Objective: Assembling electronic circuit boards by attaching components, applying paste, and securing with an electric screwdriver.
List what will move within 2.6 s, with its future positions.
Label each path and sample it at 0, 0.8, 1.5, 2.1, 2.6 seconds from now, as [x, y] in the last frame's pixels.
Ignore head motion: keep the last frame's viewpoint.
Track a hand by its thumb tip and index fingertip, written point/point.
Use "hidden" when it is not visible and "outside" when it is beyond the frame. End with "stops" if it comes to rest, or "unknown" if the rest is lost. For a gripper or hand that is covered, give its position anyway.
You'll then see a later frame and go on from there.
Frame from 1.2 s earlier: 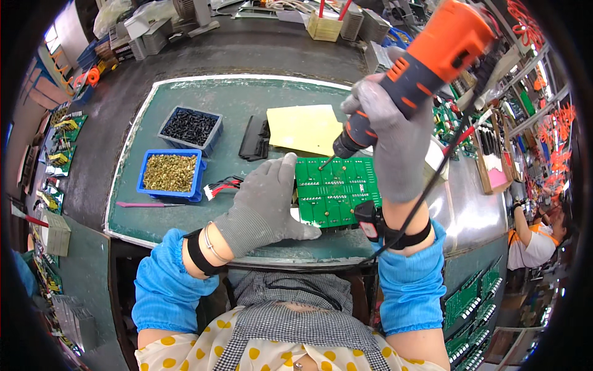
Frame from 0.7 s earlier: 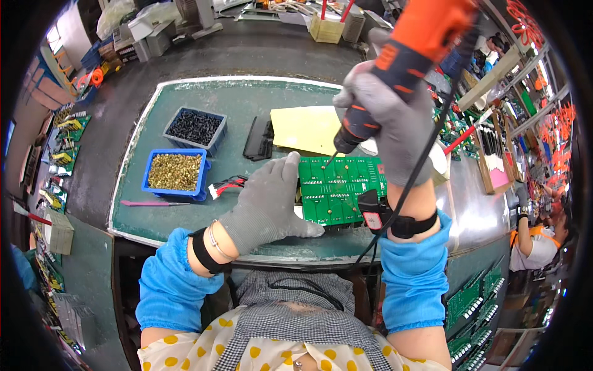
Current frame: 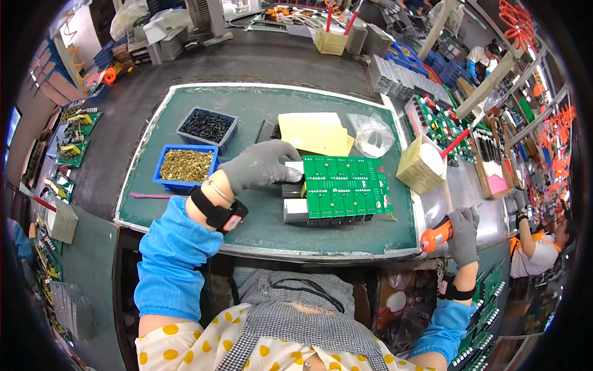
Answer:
left hand: [295, 175]/[292, 156] [296, 180]/[297, 162] [277, 205]/[272, 158] [291, 204]/[277, 195] [283, 205]/[274, 191]
right hand: [451, 228]/[449, 215] [385, 196]/[384, 179] [407, 187]/[410, 163] [387, 193]/[386, 184] [372, 211]/[374, 215]

